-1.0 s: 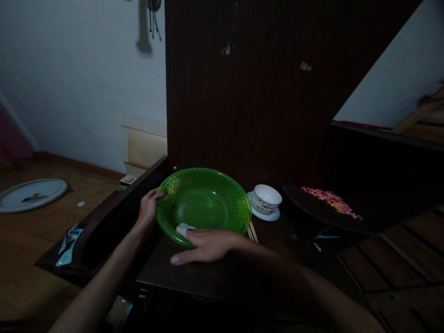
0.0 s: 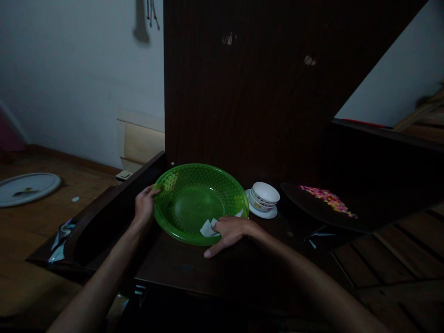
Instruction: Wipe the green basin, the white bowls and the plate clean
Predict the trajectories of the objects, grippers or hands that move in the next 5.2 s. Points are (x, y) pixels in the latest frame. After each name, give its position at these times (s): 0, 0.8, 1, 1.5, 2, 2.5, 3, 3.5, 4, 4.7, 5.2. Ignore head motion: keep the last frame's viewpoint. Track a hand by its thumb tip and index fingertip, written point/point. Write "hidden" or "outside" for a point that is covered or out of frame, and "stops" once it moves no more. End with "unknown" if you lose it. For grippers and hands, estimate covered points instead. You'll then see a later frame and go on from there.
green plastic basin: (201, 204) (201, 203) (201, 204) (200, 205) (200, 204) (199, 206) (200, 208) (205, 209) (205, 213) (211, 209) (207, 211)
white paper tissue: (212, 227) (185, 231) (199, 238) (199, 239) (184, 237) (202, 243) (229, 235) (209, 249) (236, 238) (243, 239) (237, 237)
left hand: (161, 190)/(159, 186) (161, 191)/(159, 186) (161, 190)/(159, 186) (159, 203)/(162, 195) (170, 219)/(174, 231) (169, 215)/(171, 229) (169, 210)/(165, 225) (202, 233)/(196, 247) (191, 227)/(182, 242) (206, 238)/(202, 250) (197, 227)/(188, 242)
right hand: (203, 260)/(216, 243) (179, 269)/(186, 255) (202, 267)/(205, 272) (200, 245)/(199, 249) (172, 239)/(184, 241) (193, 243)/(207, 244) (222, 233)/(229, 242) (202, 242)/(206, 249) (233, 234)/(235, 245) (210, 236)/(209, 247) (238, 228)/(240, 241)

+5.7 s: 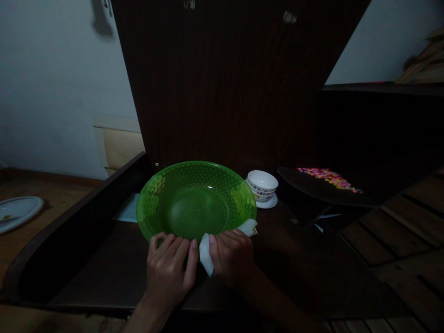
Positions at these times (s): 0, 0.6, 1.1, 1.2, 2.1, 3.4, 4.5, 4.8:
white paper tissue: (210, 251) (230, 240) (208, 251) (203, 252) (229, 241) (223, 244) (221, 248) (235, 237)
left hand: (192, 242)/(192, 256) (173, 234)/(166, 252) (188, 240)/(189, 253) (190, 243)/(192, 256) (167, 233)/(166, 245) (169, 230)/(164, 247) (181, 235)/(180, 252) (174, 231)/(173, 247)
right hand: (215, 235)/(215, 252) (232, 229)/(235, 243) (214, 237)/(212, 253) (208, 241)/(206, 255) (232, 230)/(232, 245) (227, 233)/(230, 246) (224, 237)/(229, 250) (237, 226)/(239, 239)

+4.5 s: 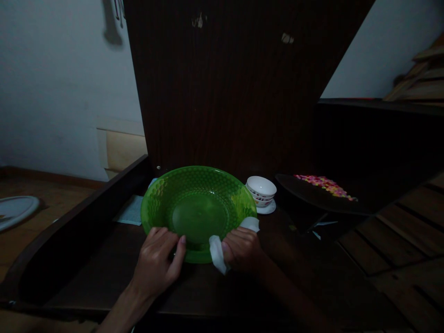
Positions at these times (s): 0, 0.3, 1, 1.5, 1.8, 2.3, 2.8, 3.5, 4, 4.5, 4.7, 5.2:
white paper tissue: (220, 252) (234, 241) (210, 255) (227, 244) (211, 251) (236, 238) (234, 240) (218, 247) (233, 240) (241, 224) (242, 224) (221, 250)
left hand: (182, 237)/(180, 254) (175, 233)/(174, 249) (186, 244)/(184, 259) (183, 242)/(183, 256) (197, 247)/(195, 259) (194, 242)/(189, 255) (182, 239)/(181, 246) (200, 250)/(199, 255) (179, 244)/(183, 253) (168, 238)/(164, 247) (166, 240)/(167, 243) (211, 268)/(217, 254)
right hand: (223, 240)/(228, 253) (237, 230)/(238, 243) (216, 244)/(218, 257) (229, 235)/(229, 248) (217, 241)/(217, 254) (239, 229)/(236, 240) (235, 230)/(235, 244) (223, 235)/(224, 251) (235, 228)/(234, 239) (245, 218)/(238, 224) (244, 218)/(239, 227) (224, 238)/(222, 251)

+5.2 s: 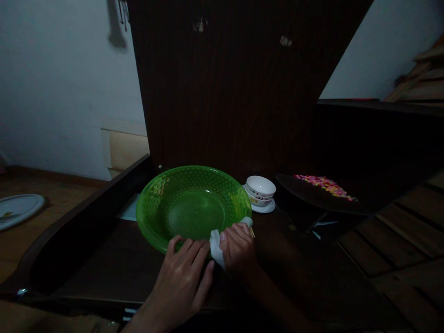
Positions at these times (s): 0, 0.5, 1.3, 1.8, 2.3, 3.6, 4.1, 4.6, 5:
green plastic basin: (194, 211) (196, 212) (195, 214) (191, 204) (175, 178) (188, 217) (191, 223) (190, 226) (190, 228)
white paper tissue: (219, 246) (222, 245) (250, 225) (270, 237) (264, 228) (244, 215) (236, 213) (231, 211) (236, 198)
left hand: (209, 262)/(216, 250) (203, 257)/(203, 252) (166, 245)/(174, 247) (139, 218)/(137, 218) (120, 192)/(125, 193) (147, 217)/(147, 224) (143, 236)/(129, 253) (142, 227)/(132, 241) (147, 211)/(151, 207)
right hand: (223, 235)/(220, 248) (228, 234)/(228, 246) (261, 203)/(252, 218) (279, 200)/(268, 217) (269, 196)/(264, 207) (250, 206)/(252, 197) (240, 199)/(241, 194) (229, 197)/(234, 199) (232, 190)/(233, 177)

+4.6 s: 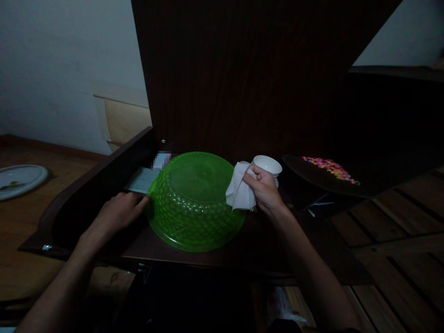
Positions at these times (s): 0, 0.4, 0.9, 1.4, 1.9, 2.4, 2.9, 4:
green plastic basin: (196, 200) (197, 201) (199, 206) (199, 207) (205, 208) (204, 209) (206, 211) (209, 210)
white paper tissue: (241, 187) (247, 175) (228, 181) (218, 186) (221, 186) (229, 184) (236, 187) (235, 185)
left hand: (150, 198)/(142, 210) (156, 184)/(158, 180) (158, 192)/(159, 181) (155, 185)/(163, 182) (163, 190)/(167, 183) (161, 186)/(163, 189) (164, 190)/(161, 189) (195, 205)/(185, 181)
right hand: (240, 173)/(243, 176) (243, 166)/(244, 153) (223, 171)/(221, 158) (217, 182)/(212, 170) (220, 189)/(213, 184) (222, 196)/(211, 183) (226, 197)/(215, 184) (223, 204)/(210, 192)

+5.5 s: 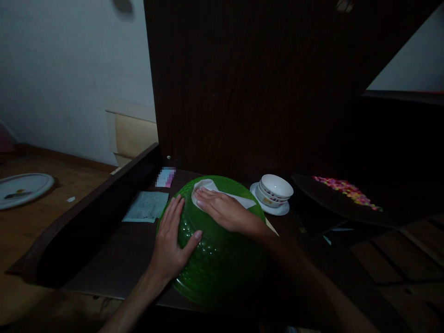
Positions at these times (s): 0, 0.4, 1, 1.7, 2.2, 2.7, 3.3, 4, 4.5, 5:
white paper tissue: (212, 193) (222, 182) (241, 222) (207, 194) (234, 202) (203, 215) (198, 190) (215, 182) (216, 182) (221, 184)
right hand: (198, 205)/(191, 196) (218, 190)/(211, 186) (242, 231)/(224, 219) (204, 193)/(197, 190) (235, 209)/(223, 200) (204, 237)/(187, 225) (197, 198)/(188, 192) (213, 187)/(206, 182) (213, 187)/(207, 181) (217, 186)/(210, 181)

